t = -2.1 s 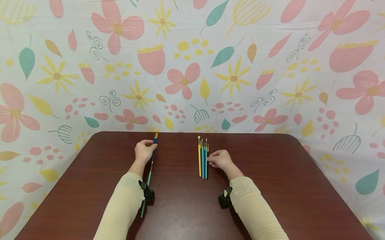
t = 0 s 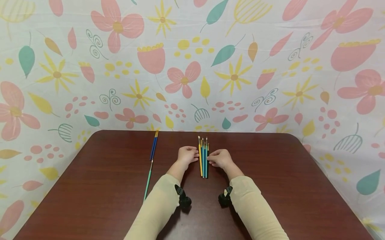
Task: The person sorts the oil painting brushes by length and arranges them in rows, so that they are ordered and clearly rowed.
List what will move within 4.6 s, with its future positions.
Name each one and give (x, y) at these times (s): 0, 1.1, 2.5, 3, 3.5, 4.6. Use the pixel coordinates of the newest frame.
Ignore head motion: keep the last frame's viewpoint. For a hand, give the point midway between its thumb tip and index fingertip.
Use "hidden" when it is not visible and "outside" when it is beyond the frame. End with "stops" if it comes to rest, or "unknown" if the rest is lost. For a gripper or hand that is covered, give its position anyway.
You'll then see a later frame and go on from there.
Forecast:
long yellow paintbrush: (200, 157) (201, 158) (191, 159) (184, 162) (174, 167) (143, 182)
left hand: (203, 149) (207, 150) (198, 148) (191, 150) (181, 153) (153, 162)

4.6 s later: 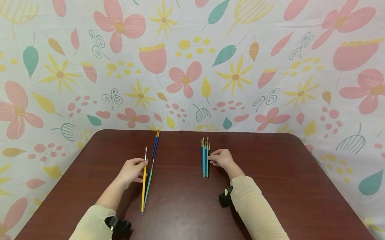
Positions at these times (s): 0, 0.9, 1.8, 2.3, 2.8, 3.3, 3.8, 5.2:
left hand: (154, 161) (154, 169) (154, 170) (155, 166) (161, 159) (176, 153) (188, 151) (207, 149)

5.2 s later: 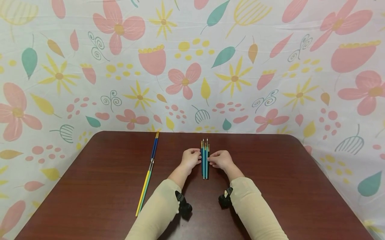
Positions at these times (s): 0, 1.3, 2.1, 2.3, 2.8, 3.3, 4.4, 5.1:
short dark blue paintbrush: (202, 158) (203, 159) (202, 158) (201, 158) (196, 157) (186, 153) (164, 145) (152, 142)
left hand: (206, 150) (209, 156) (208, 154) (207, 153) (203, 152) (193, 147) (170, 140) (158, 139)

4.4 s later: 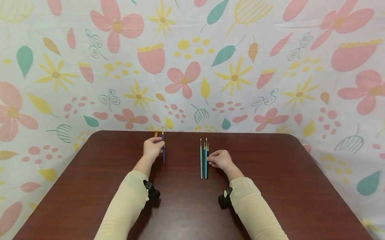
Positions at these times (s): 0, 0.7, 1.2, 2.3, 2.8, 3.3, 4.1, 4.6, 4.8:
short dark blue paintbrush: (164, 145) (149, 140) (146, 139) (150, 141) (152, 141) stops
left hand: (169, 140) (157, 138) (154, 141) (156, 143) (157, 143) (156, 142) (161, 140) (169, 140) (173, 140)

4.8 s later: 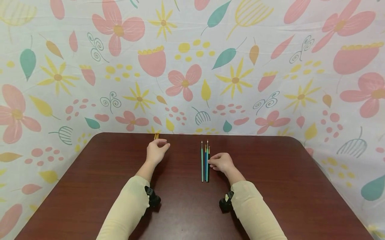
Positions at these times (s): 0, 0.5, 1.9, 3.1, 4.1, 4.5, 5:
left hand: (174, 142) (184, 145) (208, 154) stops

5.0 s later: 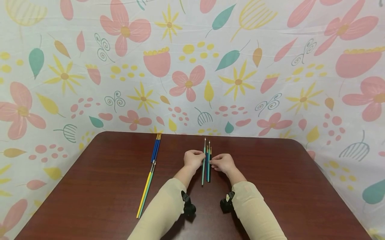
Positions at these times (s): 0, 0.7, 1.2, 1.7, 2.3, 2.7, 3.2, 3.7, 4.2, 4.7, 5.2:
long mint green paintbrush: (203, 162) (202, 164) (196, 165) (189, 167) (177, 169) (167, 171) (155, 173) (145, 178) (141, 183) stops
left hand: (211, 154) (208, 154) (204, 155) (195, 153) (184, 155) (175, 157) (162, 159) (153, 164) (150, 170) (153, 173) (153, 174)

